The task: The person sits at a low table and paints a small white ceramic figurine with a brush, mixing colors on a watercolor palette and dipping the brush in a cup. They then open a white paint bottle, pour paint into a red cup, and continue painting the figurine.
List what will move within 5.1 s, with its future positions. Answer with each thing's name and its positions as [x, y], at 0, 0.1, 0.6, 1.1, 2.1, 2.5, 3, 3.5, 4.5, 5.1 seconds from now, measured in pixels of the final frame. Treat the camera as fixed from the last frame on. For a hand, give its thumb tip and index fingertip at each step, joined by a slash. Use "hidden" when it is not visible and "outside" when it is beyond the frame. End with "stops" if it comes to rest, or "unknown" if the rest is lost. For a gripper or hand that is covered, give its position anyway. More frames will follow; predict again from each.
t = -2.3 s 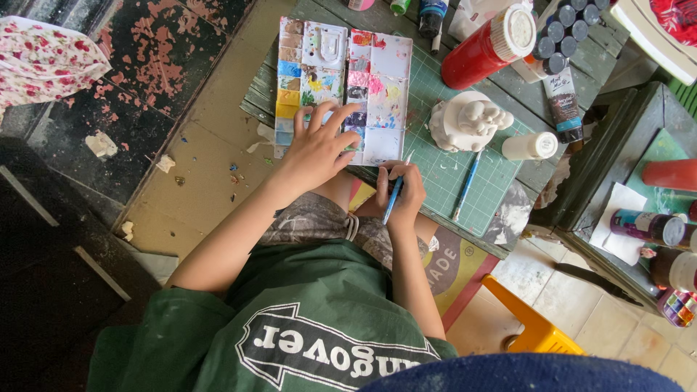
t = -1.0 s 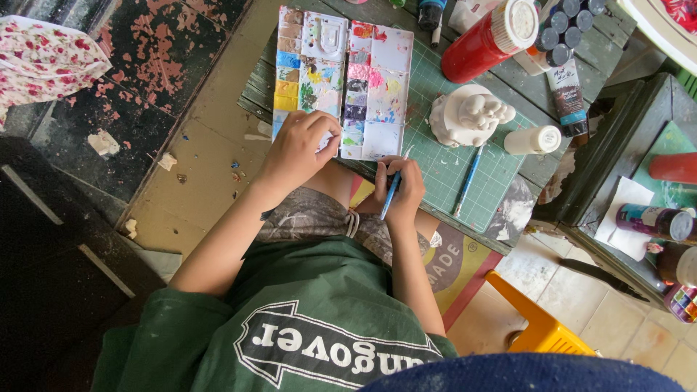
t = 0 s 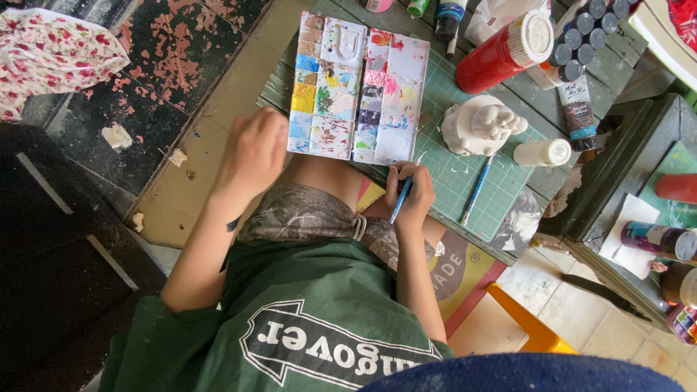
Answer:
short blue paintbrush: [404, 194] [405, 193] [418, 191] [417, 192] [415, 193] [417, 185] [413, 189] [411, 191] [420, 191] [408, 163]
left hand: [284, 128]/[280, 130] [250, 132]/[244, 138] [237, 151]/[233, 151] [239, 145]/[229, 147] [305, 159]/[304, 132] [316, 157]/[313, 132] [336, 156]/[331, 122] [352, 161]/[358, 124] [272, 139]/[275, 130] [372, 125]/[371, 118]
right hand: [394, 167]/[403, 176] [394, 167]/[405, 176] [411, 162]/[419, 174] [412, 164]/[420, 174] [410, 163]/[417, 173] [413, 156]/[419, 166] [409, 158]/[414, 170] [406, 163]/[413, 175] [419, 168]/[431, 158] [397, 146]/[402, 137]

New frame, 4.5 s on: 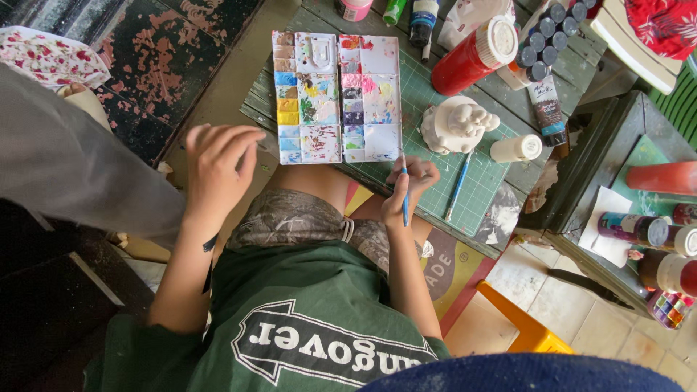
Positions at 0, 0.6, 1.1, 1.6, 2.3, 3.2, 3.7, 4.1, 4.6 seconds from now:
short blue paintbrush: [405, 191] [392, 165] [394, 162] [392, 162] [391, 165] [390, 163] [395, 166] stops
left hand: [258, 145]/[260, 137] [355, 129]/[355, 122] [355, 127]/[348, 125] [345, 123]/[342, 123] [346, 127]/[341, 123] [335, 118]/[336, 114] [345, 129]/[338, 125] [345, 124]/[341, 119] [328, 121]/[323, 117]
right hand: [403, 169]/[414, 158] [381, 148]/[385, 139] [378, 146]/[381, 138] [376, 147]/[380, 140] [376, 149]/[380, 143] [375, 145]/[378, 142] [379, 149]/[383, 144] stops

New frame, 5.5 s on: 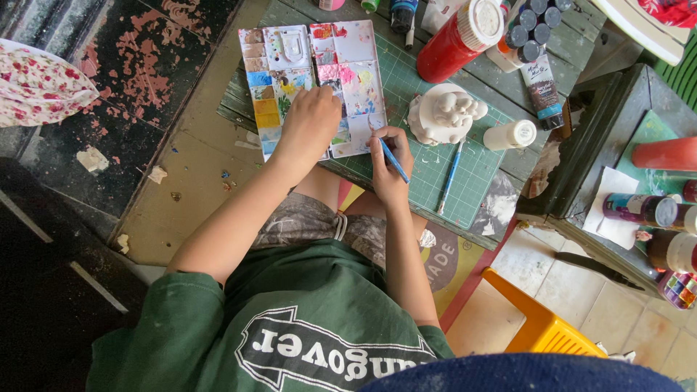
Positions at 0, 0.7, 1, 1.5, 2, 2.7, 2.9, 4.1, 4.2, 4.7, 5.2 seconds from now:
short blue paintbrush: [390, 155] [384, 160] [354, 135] [353, 130] [358, 129] [363, 131] [368, 127] [369, 157] [369, 160] [358, 156] [284, 145]
left hand: [329, 110]/[330, 112] [277, 124]/[262, 122] [260, 136]/[246, 124] [315, 161]/[312, 149] [315, 148]/[313, 139] [325, 111]/[326, 112] [329, 110]/[326, 108] [325, 145]/[316, 135] [326, 150]/[316, 139] [277, 131]/[266, 129] [155, 131]/[146, 131]
right hand: [372, 139]/[376, 134] [365, 140]/[364, 134] [342, 127]/[343, 117] [337, 125]/[344, 115] [339, 117]/[353, 111] [340, 119]/[356, 113] [348, 114]/[362, 109] [338, 145]/[358, 138] [337, 148]/[357, 141] [326, 143]/[345, 138] [259, 135]/[273, 128]

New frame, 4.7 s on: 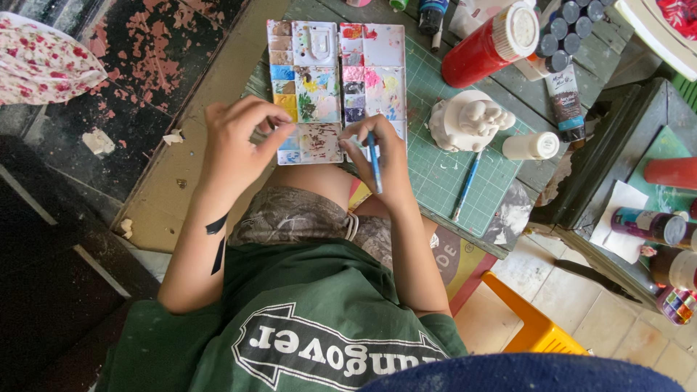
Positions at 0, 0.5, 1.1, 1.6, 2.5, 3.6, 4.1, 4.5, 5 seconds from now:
short blue paintbrush: [374, 158] [294, 143] [396, 168] [396, 174] [500, 247] [473, 180] [488, 182] stops
left hand: [293, 128]/[283, 125] [169, 120]/[160, 119] [272, 111]/[264, 112] [273, 109]/[258, 76] [313, 97]/[321, 92] [253, 85]/[254, 74] [205, 122]/[202, 117] [241, 104]/[236, 96] [283, 116]/[280, 110]
right hand: [342, 143]/[362, 138] [274, 130]/[289, 124] [388, 143]/[393, 147] [392, 157]/[390, 157] [477, 225]/[463, 223] [461, 200]/[478, 193] [385, 87]/[385, 82] [403, 78]/[403, 71] [379, 106]/[386, 91]

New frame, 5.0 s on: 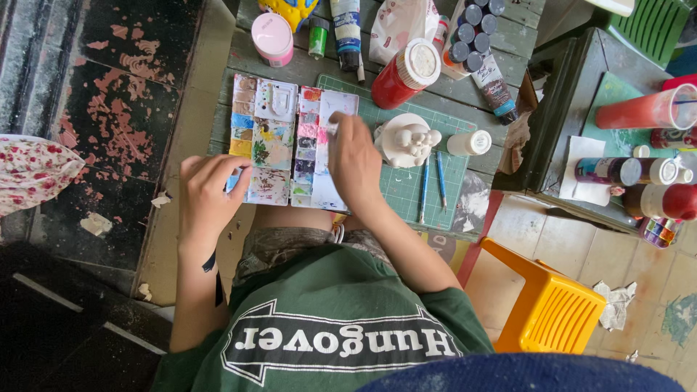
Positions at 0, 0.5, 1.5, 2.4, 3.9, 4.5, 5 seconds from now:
long blue paintbrush: [424, 188] [424, 188] [424, 188] [424, 188] [479, 193] [537, 163] [483, 210]
red paint jar: [401, 78] [401, 78] [371, 75] [270, 164] [409, 78] stops
white jar lid with red inside: [420, 62] [420, 62] [372, 47] [485, 154] [444, 102] stops
small white paint bottle: [466, 144] [466, 144] [466, 144] [466, 144] [466, 144] [475, 151] [431, 211]
small white bottle cap: [480, 142] [480, 142] [480, 142] [480, 142] [480, 142] [499, 155] [455, 213]
left hand: [250, 168]/[245, 165] [235, 151]/[230, 151] [382, 92]/[371, 44] [289, 178]/[266, 140] [330, 62]/[328, 60] [348, 153]/[345, 151] [415, 200]/[417, 209]
right hand: [331, 135]/[333, 121] [277, 217]/[264, 203] [443, 187]/[457, 172] [465, 158]/[507, 141] [470, 216]/[470, 208] [478, 155]/[499, 155] [448, 207]/[453, 209]

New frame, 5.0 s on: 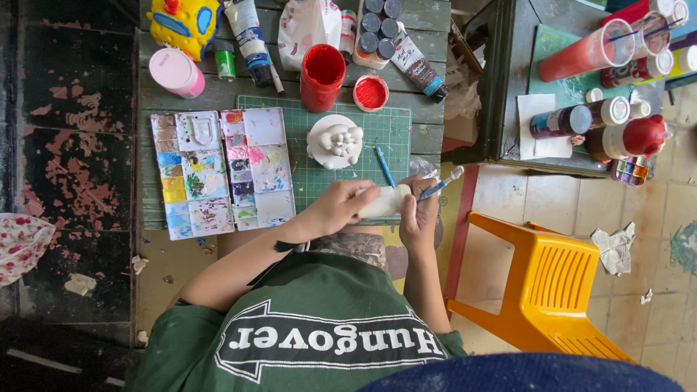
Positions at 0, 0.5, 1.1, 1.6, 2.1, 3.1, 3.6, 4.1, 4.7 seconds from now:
long blue paintbrush: [436, 187] [415, 181] [406, 204] [355, 209] [333, 201] [306, 172] [284, 151] [291, 150] [292, 150]
small white paint bottle: [380, 201] [297, 178] [289, 174] [299, 176] [301, 180] [213, 184] [232, 200] stops
small white bottle cap: [404, 198] [388, 183] [353, 176] stops
left hand: [373, 191]/[381, 200] [308, 203]/[305, 164] [296, 187]/[287, 156] [297, 191]/[297, 157] [296, 193]/[296, 162] [238, 182]/[203, 167] [256, 196]/[221, 184] stops
right hand: [407, 192]/[413, 192] [389, 191]/[409, 174] [432, 221]/[427, 209] [377, 226]/[381, 220] [350, 219]/[353, 207] [321, 197]/[328, 191] [293, 170]/[297, 167] [305, 177]/[307, 170] [305, 172]/[308, 165]

